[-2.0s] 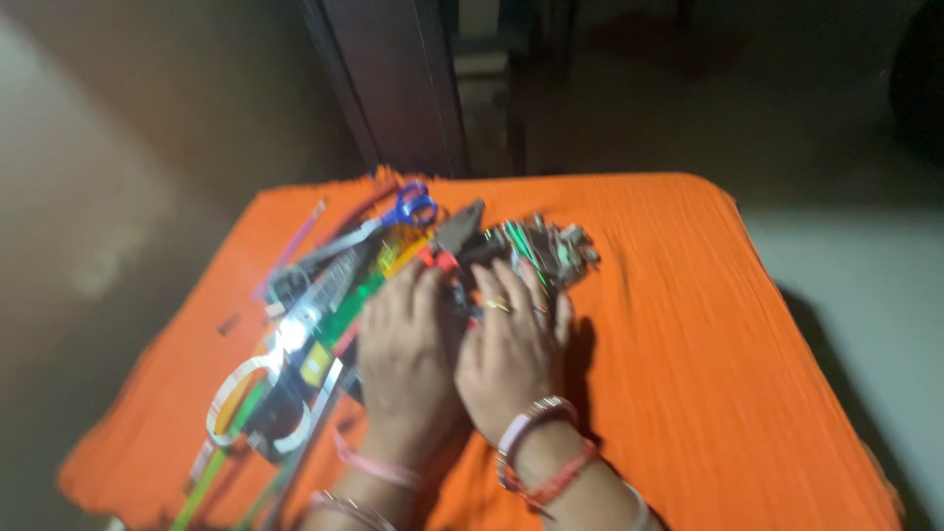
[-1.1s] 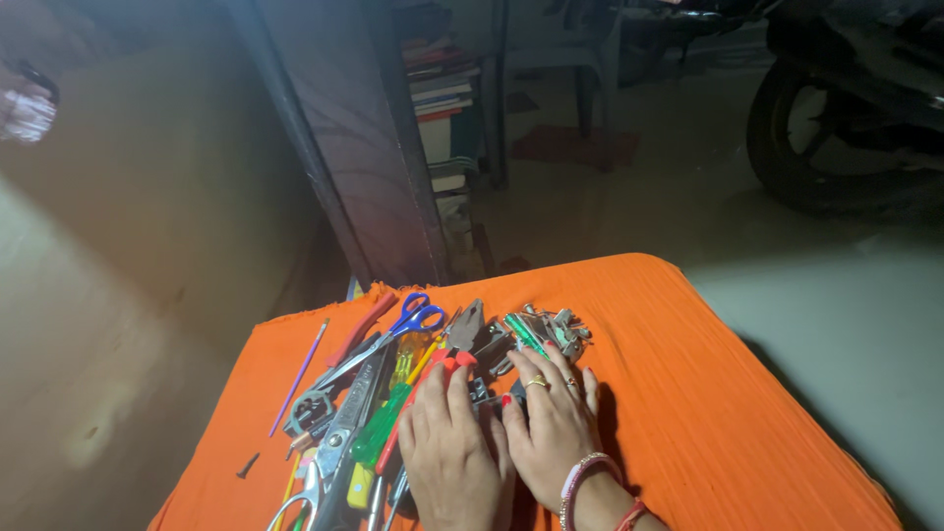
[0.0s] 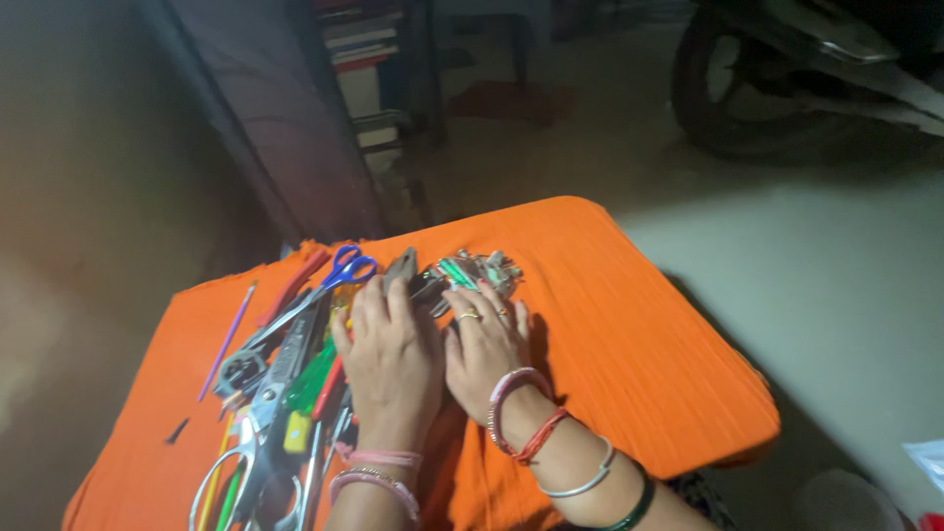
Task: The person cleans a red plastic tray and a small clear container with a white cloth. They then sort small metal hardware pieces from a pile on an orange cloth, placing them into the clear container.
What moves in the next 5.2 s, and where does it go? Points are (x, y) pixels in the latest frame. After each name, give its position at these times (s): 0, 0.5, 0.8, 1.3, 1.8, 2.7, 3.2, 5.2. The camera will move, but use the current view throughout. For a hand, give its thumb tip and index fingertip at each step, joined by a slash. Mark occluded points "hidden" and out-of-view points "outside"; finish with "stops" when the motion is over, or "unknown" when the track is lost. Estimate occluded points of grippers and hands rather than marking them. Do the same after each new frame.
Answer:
red plastic tray: hidden outside outside outside outside outside outside (818, 189)
white and brown packet: (928, 463) (928, 463) (928, 463) (928, 463) (928, 463) (928, 463) (928, 463) outside
left hand: (425, 318)/(399, 282) (438, 319)/(405, 285) (354, 344)/(329, 310) (417, 403)/(407, 381) (500, 421)/(488, 413) (595, 386)/(578, 380) (919, 478)/(906, 454) (725, 265)/(749, 254)
right hand: (450, 333)/(450, 294) (454, 328)/(450, 290) (450, 329)/(444, 292) (469, 333)/(474, 288) (557, 375)/(573, 324) (605, 373)/(601, 336) (937, 449)/outside outside

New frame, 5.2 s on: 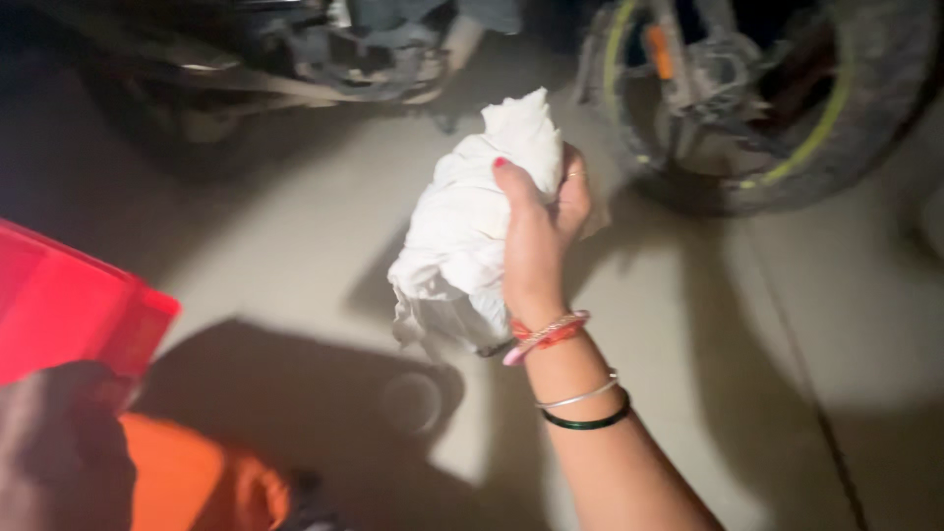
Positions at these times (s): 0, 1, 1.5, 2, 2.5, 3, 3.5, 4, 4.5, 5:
red plastic tray: (71, 313) (50, 447) (50, 447) (50, 447) outside outside outside outside outside (26, 467)
white cloth: (472, 221) (398, 305) (373, 426) (351, 527) outside outside outside outside outside outside
white and brown packet: (491, 322) (467, 344) (467, 307) stops
left hand: (76, 419)/(78, 399) (325, 443)/(339, 417) (159, 424)/(150, 400) outside outside (7, 495)/(14, 458) (20, 479)/outside (69, 471)/(44, 417) outside outside
right hand: (505, 169)/(522, 139) (446, 211)/(440, 206) (147, 429)/(123, 411) outside outside (69, 430)/(63, 375) outside (31, 376)/outside (1, 409)/outside (30, 402)/outside

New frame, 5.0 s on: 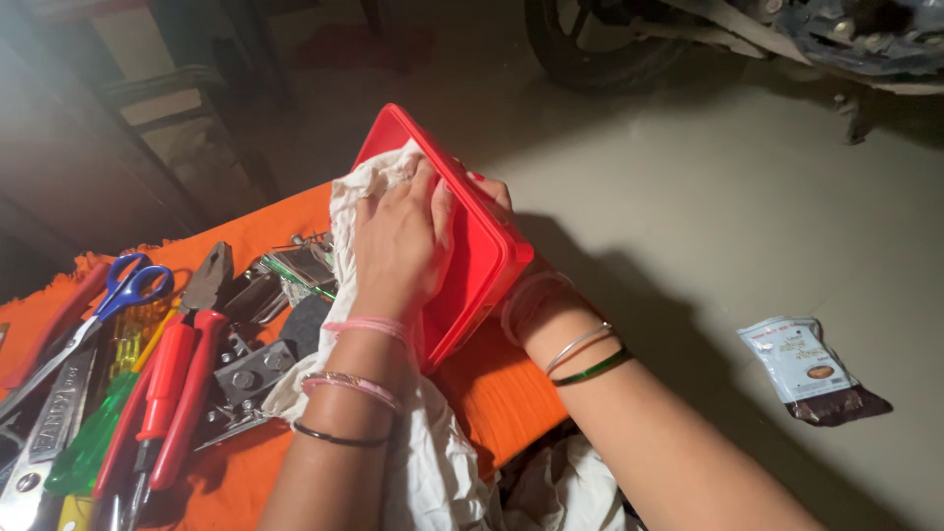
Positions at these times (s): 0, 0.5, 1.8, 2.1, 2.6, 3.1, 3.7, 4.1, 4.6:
red plastic tray: (450, 239) (459, 214) (458, 240) (475, 240) (465, 238) (430, 206) (288, 289) (289, 291) (360, 258)
white cloth: (391, 383) (407, 388) (424, 413) (448, 395) (419, 384) (412, 415) (358, 495) outside (371, 526)
left hand: (446, 191)/(435, 172) (457, 270)/(439, 279) (403, 241)/(411, 222) (389, 168)/(382, 137) (384, 174)/(366, 169) (387, 251)/(378, 255) (40, 258)/(134, 201) (236, 347)/(233, 270) (270, 334)/(299, 296)
right hand: (472, 191)/(422, 183) (480, 179)/(427, 175) (476, 181)/(410, 188) (488, 183)/(421, 193) (492, 186)/(423, 197) (449, 174)/(383, 192) (272, 278)/(302, 180) (270, 276)/(313, 190) (376, 197)/(363, 196)

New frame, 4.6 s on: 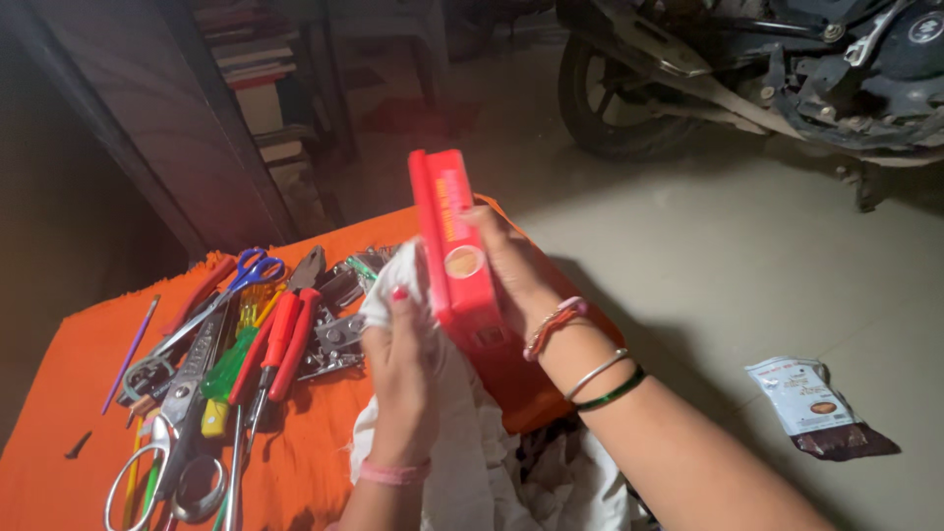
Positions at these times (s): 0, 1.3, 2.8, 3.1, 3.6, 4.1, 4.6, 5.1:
red plastic tray: (457, 248) (523, 271) stops
white cloth: (454, 428) (448, 468) hidden hidden hidden hidden hidden hidden
red-handled pliers: (291, 322) (291, 322) (291, 322) (291, 322) (291, 322) (291, 322) (291, 322) (321, 290)
grey metal latch plate: (341, 333) hidden hidden hidden (362, 307) (360, 296) (377, 305) (365, 314)
left hand: (398, 290)/(421, 266) (372, 348)/(374, 371) (381, 357)/(373, 344) (378, 367)/(375, 349) (366, 329)/(349, 316) (334, 292)/(354, 290) (318, 341)/(286, 347) (341, 329)/(317, 314)
right hand: (470, 210)/(453, 214) (372, 379)/(367, 341) (401, 307)/(378, 295) (405, 311)/(383, 306) (402, 305)/(376, 304) (376, 298)/(365, 288) (396, 297)/(388, 288) (384, 303)/(384, 299)

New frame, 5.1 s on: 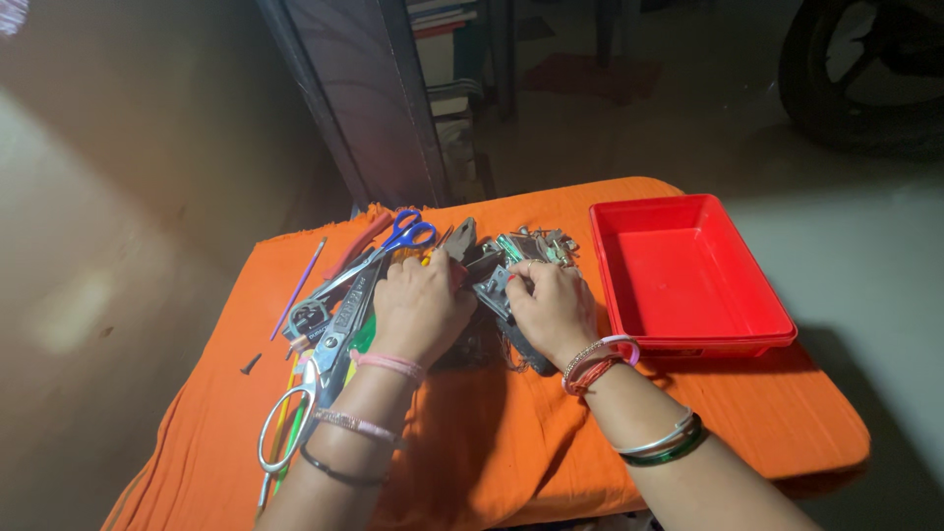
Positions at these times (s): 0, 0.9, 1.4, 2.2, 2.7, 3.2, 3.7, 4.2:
red-handled pliers: (453, 251) (340, 270) (272, 313) (275, 318) (245, 361) stops
red-handled screwdriver: hidden (350, 343) (336, 363) (352, 365) (369, 384) (293, 290) (291, 325) (290, 359)
left hand: (466, 294)/(446, 274) (357, 263)/(330, 224) (289, 332)/(264, 310) (300, 313)/(294, 289) (346, 395)/(367, 372) (303, 291)/(298, 285) (361, 290)/(351, 277) (545, 259)/(532, 233)
right hand: (513, 276)/(512, 270) (506, 278)/(507, 275) (509, 282)/(508, 276) (511, 279)/(501, 276) (519, 279)/(507, 268) (553, 271)/(524, 245) (581, 270)/(557, 228) (568, 272)/(569, 225)

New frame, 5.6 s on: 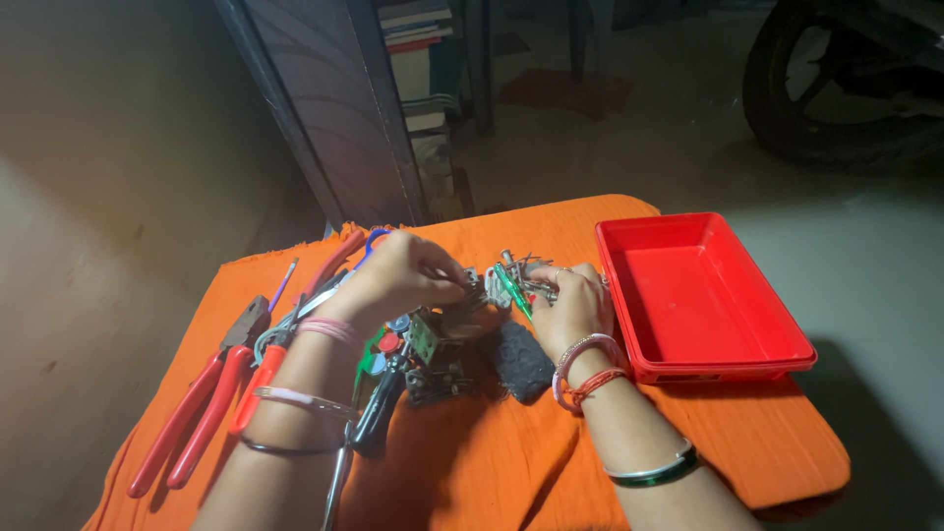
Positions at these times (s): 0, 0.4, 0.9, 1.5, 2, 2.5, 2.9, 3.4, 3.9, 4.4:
small green tester screwdriver: (513, 292) (533, 284) (518, 273) (528, 267) (535, 263) (515, 248) (434, 235) (452, 245) hidden hidden
left hand: (462, 294)/(466, 283) (457, 282)/(452, 272) (430, 257)/(431, 243) (488, 252)/(476, 253) (466, 244)/(483, 228) (504, 242)/(497, 250) (406, 213)/(413, 223) (453, 249)/(440, 225) (427, 200)/(450, 239) (459, 216)/(467, 205)
right hand: (536, 302)/(534, 281) (525, 290)/(522, 281) (525, 294)/(530, 286) (530, 287)/(538, 277) (533, 284)/(541, 274) (522, 268)/(521, 254) (511, 268)/(508, 269) (493, 272)/(492, 279) (493, 297)/(491, 295) (498, 268)/(488, 285)

